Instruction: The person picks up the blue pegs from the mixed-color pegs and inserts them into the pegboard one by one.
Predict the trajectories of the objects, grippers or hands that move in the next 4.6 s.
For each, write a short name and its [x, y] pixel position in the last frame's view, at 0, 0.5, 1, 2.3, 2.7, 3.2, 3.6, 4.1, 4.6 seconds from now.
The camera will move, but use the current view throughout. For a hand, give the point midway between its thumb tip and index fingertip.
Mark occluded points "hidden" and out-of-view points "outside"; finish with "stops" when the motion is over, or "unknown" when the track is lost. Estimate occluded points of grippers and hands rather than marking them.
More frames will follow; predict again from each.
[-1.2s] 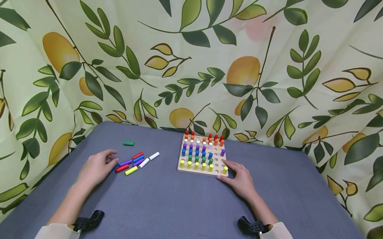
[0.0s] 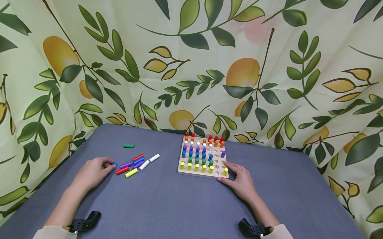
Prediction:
blue peg: [114, 165] [113, 161] [118, 155] [170, 143] [190, 144] [210, 148] [215, 150] [218, 155] [217, 157]
left hand: [114, 167] [113, 164] [119, 155] [173, 145] [194, 146] [214, 151] [220, 152] [221, 157] [221, 158]

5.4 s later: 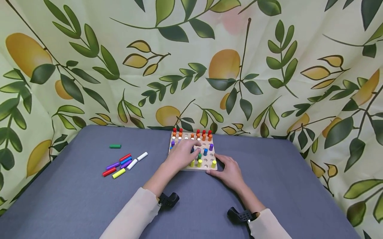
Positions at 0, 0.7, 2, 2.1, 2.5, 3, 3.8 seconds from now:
left hand: [202, 149] [145, 149] [132, 161] [133, 162] [134, 156] [132, 151] [129, 155]

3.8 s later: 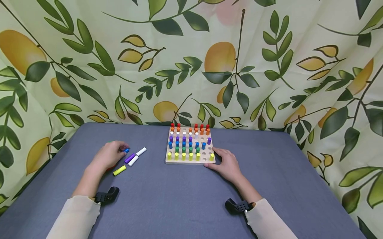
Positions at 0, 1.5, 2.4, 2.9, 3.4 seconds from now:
blue peg: [126, 151] [207, 139] [213, 142] stops
left hand: [127, 151] [210, 141] [216, 144] [215, 144] [213, 146]

